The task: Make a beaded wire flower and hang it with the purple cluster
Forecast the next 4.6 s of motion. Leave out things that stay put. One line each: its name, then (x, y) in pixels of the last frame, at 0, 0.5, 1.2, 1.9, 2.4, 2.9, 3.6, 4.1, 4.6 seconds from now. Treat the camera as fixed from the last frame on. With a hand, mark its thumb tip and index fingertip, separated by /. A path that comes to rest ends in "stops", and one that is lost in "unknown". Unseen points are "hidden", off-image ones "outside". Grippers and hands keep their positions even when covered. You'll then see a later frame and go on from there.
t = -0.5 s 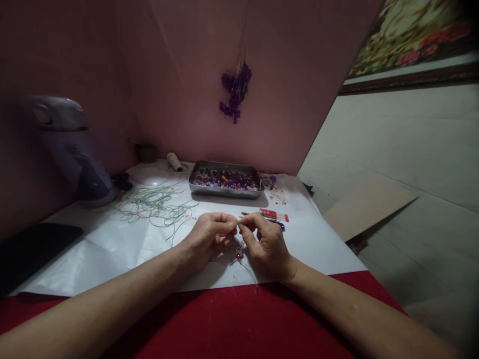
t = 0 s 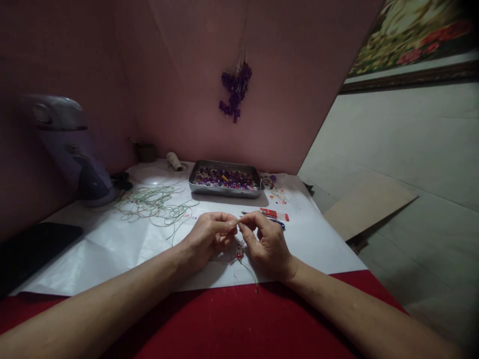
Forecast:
left hand: (242, 223)/(237, 229) (241, 220)/(236, 228) (241, 210)/(234, 217) (226, 220)/(228, 210) (238, 212)/(232, 222) (234, 214)/(231, 217) (240, 214)/(235, 221) (239, 212)/(233, 219) (240, 218)/(236, 222)
right hand: (241, 225)/(238, 225) (242, 224)/(238, 224) (241, 221)/(237, 212) (253, 205)/(255, 209) (255, 210)/(255, 214) (246, 214)/(247, 219) (242, 221)/(241, 228) stops

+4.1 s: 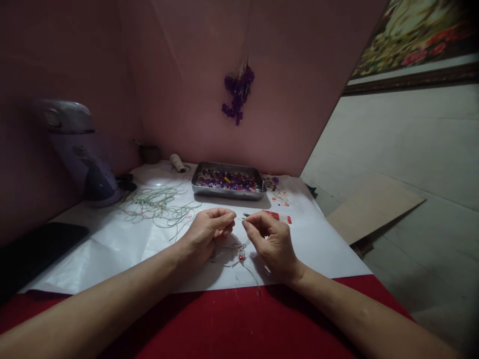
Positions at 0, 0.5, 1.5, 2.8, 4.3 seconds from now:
left hand: (241, 213)/(236, 221) (243, 219)/(238, 223) (242, 224)/(243, 220) stops

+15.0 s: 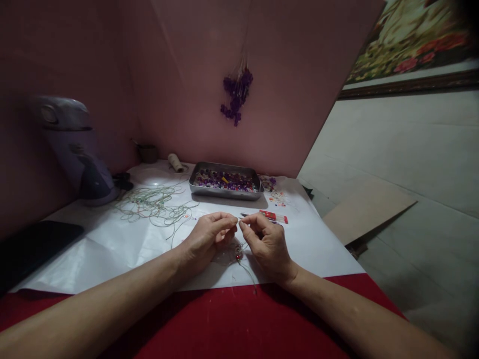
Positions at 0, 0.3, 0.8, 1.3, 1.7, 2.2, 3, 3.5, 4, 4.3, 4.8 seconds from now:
right hand: (243, 224)/(241, 230) (245, 221)/(245, 226) (244, 220)/(243, 225) (244, 220)/(242, 225) (243, 224)/(243, 229) (241, 229)/(239, 234) (239, 232)/(236, 237) stops

